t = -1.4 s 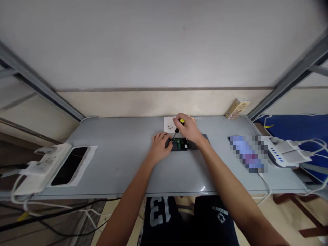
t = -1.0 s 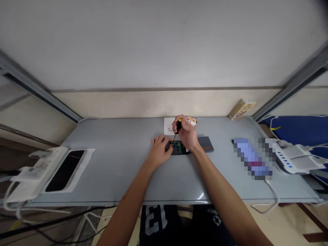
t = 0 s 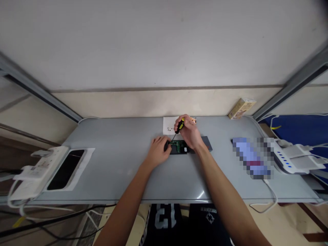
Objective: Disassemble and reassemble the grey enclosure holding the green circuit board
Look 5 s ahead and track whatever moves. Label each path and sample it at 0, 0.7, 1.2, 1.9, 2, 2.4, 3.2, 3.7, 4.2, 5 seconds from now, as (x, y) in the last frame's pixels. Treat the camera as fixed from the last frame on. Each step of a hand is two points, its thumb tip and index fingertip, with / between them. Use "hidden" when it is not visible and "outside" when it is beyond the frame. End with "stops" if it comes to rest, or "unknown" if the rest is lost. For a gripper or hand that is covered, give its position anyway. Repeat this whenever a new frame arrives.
right hand: (185, 116)/(181, 122) (190, 114)/(182, 121) (191, 114)/(181, 121) (186, 117)/(183, 122) (187, 116)/(184, 122) (188, 117)/(184, 122) (186, 117)/(183, 123) (188, 117)/(184, 122) (190, 116)/(186, 122) (192, 115)/(188, 122)

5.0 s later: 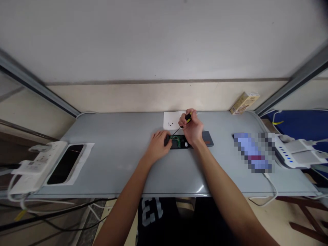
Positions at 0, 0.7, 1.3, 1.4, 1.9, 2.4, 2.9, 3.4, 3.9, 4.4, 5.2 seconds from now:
black and yellow screwdriver: (186, 120) (186, 120) (187, 119) (189, 119) (197, 117) (206, 114) (221, 114) (224, 113) (204, 123) stops
green circuit board: (180, 141) (180, 141) (180, 141) (180, 141) (180, 141) (180, 141) (180, 141) (181, 139) (181, 140) (191, 154) (190, 156)
left hand: (170, 140)/(171, 137) (171, 138)/(171, 137) (170, 138)/(170, 134) (170, 138)/(170, 134) (171, 134)/(171, 136) (182, 130)/(182, 131) (187, 121)/(186, 123) (189, 143)/(190, 131) (184, 147)/(185, 133) (193, 161)/(196, 147) (167, 137)/(169, 136)
right hand: (194, 109)/(189, 116) (193, 109)/(189, 116) (196, 109)/(190, 116) (198, 108)/(192, 115) (206, 106)/(200, 113) (216, 105)/(210, 112) (234, 106)/(225, 111) (237, 104)/(229, 109) (197, 120)/(199, 121) (198, 120)/(199, 121) (200, 121)/(200, 123)

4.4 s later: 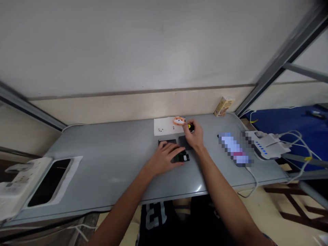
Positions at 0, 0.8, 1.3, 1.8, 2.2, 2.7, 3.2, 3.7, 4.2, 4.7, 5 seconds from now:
black and yellow screwdriver: (191, 126) (191, 127) (192, 126) (190, 137) (188, 137) (195, 139) (192, 141) (191, 143) (198, 150) stops
left hand: (183, 163)/(185, 150) (158, 143)/(160, 142) (157, 139)/(158, 138) (154, 139)/(156, 142) (155, 140)/(156, 143) (156, 139)/(156, 145) (156, 139)/(156, 142) (154, 139)/(155, 142) (179, 161)/(180, 159) (160, 144)/(162, 141) (157, 146)/(158, 141)
right hand: (185, 125)/(186, 125) (186, 125)/(186, 127) (187, 123)/(188, 126) (187, 136)/(186, 136) (186, 136)/(185, 136) (191, 138)/(188, 136) (186, 141)/(185, 139) (184, 143)/(183, 138) (193, 148)/(192, 148) (193, 149)/(191, 145) (193, 148)/(191, 144)

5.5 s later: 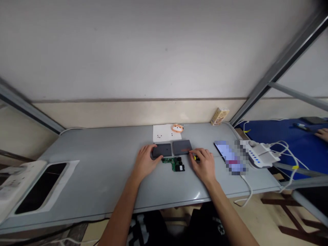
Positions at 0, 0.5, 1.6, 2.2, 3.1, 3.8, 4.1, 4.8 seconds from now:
black and yellow screwdriver: (196, 158) (189, 166) (181, 155) (177, 151) (174, 152) (173, 151) (174, 154) (187, 148)
green circuit board: (176, 163) (175, 163) (170, 149) (165, 150) (167, 150) (163, 149) (164, 152) (167, 152)
left hand: (159, 156)/(157, 148) (154, 150)/(153, 143) (150, 150)/(153, 146) (152, 151)/(155, 146) (153, 152)/(155, 146) (152, 150)/(155, 148) (152, 153)/(154, 149) (167, 158)/(167, 145)
right hand: (192, 155)/(190, 153) (180, 171)/(180, 163) (175, 158)/(172, 150) (169, 155)/(168, 148) (170, 157)/(167, 150) (167, 155)/(165, 150) (167, 157)/(164, 150) (180, 147)/(181, 142)

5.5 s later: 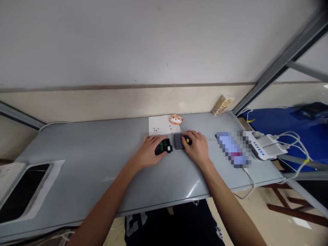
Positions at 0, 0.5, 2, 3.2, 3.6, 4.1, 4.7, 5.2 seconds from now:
black and yellow screwdriver: (189, 141) (189, 141) (201, 137) (206, 136) (192, 141) (190, 142) (191, 141) (194, 123)
grey enclosure shell: (181, 141) (181, 141) (185, 140) (185, 140) (183, 141) (181, 142) (181, 142) (175, 144)
right hand: (184, 138)/(183, 135) (185, 137)/(183, 136) (197, 131)/(196, 130) (200, 133)/(198, 132) (186, 139)/(185, 134) (184, 139)/(183, 135) (185, 139)/(184, 135) (204, 111)/(199, 122)

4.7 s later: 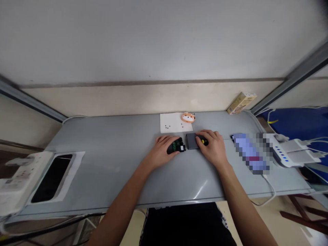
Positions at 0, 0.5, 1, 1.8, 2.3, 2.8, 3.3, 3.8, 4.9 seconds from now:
black and yellow screwdriver: (204, 141) (211, 122) (199, 124) (194, 130) (194, 131) (195, 131) (193, 131) (193, 133) (192, 136)
left hand: (178, 151)/(180, 139) (179, 150)/(180, 138) (170, 139)/(174, 134) (169, 138)/(169, 134) (169, 137)/(170, 137) (169, 137)/(170, 137) (169, 138)/(170, 138) (170, 139)/(171, 139) (180, 151)/(181, 139)
right hand: (198, 138)/(196, 134) (224, 110)/(216, 121) (207, 113)/(205, 122) (201, 119)/(202, 129) (201, 119)/(203, 129) (202, 119)/(204, 129) (200, 120)/(202, 130) (200, 121)/(202, 131) (191, 123)/(194, 134)

